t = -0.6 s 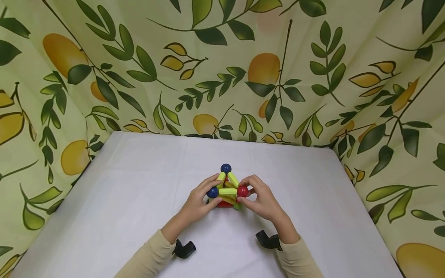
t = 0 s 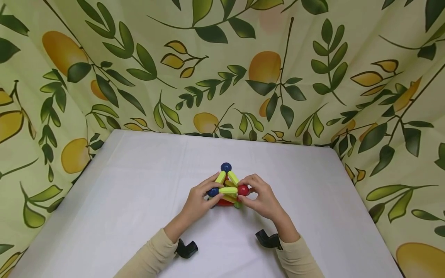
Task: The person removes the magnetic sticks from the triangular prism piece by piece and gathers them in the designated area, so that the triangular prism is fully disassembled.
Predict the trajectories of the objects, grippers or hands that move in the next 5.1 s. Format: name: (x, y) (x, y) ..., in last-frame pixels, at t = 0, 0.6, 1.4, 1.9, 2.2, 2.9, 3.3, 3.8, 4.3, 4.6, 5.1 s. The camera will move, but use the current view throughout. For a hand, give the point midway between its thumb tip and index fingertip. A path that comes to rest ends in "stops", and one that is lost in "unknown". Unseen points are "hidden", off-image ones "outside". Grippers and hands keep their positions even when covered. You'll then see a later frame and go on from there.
red magnetic ball: (243, 190) (243, 190) (245, 188) (261, 178) (262, 178) (262, 169) stops
right hand: (240, 193) (241, 192) (243, 190) (260, 178) (263, 178) (263, 168) (264, 169) (269, 165) (260, 167) (247, 180) (236, 189)

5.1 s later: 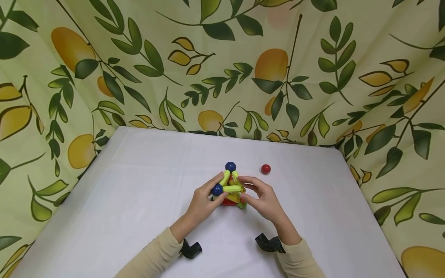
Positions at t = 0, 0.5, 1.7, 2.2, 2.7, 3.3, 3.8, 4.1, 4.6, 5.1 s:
short lime green magnetic stick: (232, 188) (233, 189) (264, 172) (285, 170) (281, 174) stops
right hand: (241, 188) (236, 191) (269, 174) (290, 171) (288, 174) (289, 175) (291, 173) (291, 169) (272, 168) (246, 177)

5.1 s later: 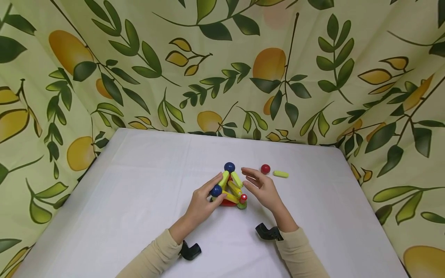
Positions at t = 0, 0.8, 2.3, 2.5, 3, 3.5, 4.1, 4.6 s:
short lime green magnetic stick: (236, 179) (237, 179) (249, 177) (258, 175) (281, 175) stops
right hand: (245, 177) (238, 181) (251, 178) (261, 175) (285, 175) (285, 179) (288, 179) (291, 178)

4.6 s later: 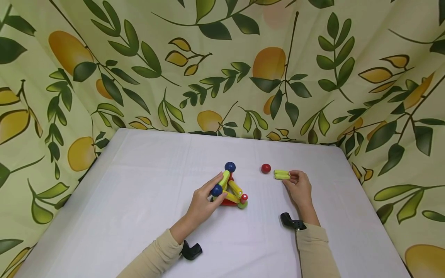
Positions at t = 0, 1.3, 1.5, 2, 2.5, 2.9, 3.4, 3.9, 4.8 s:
short red magnetic stick: (243, 198) (243, 198) (243, 198) (243, 198) (243, 198) (245, 195) (250, 187) (275, 176) (283, 181)
right hand: (292, 178) (255, 180) (250, 187) (243, 197) (243, 201) (245, 199) (254, 187) (281, 176) (289, 181)

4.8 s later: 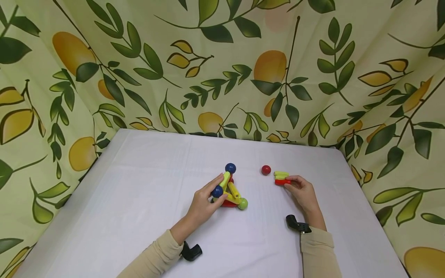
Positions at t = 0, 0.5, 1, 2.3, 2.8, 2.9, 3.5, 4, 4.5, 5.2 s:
long yellow magnetic stick: (233, 190) (233, 190) (233, 190) (233, 190) (234, 189) (234, 188) (238, 185) (243, 182) (245, 182) (279, 173)
right hand: (289, 183) (292, 184) (293, 178) (238, 192) (234, 192) (235, 191) (242, 188) (251, 183) (255, 182) (291, 172)

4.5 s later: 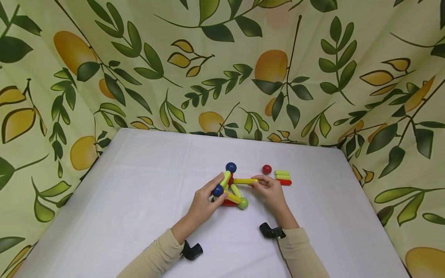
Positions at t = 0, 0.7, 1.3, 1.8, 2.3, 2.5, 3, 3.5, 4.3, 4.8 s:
long yellow magnetic stick: (245, 181) (279, 173) (303, 176) stops
blue magnetic ball: (231, 168) (231, 168) (231, 168) (231, 168) (231, 168) (231, 168) (231, 167) (239, 175) (242, 184) (243, 183)
right hand: (256, 182) (292, 171) (318, 176) (322, 175) (321, 175) (322, 175) (319, 171) (273, 174) (239, 188) (239, 187)

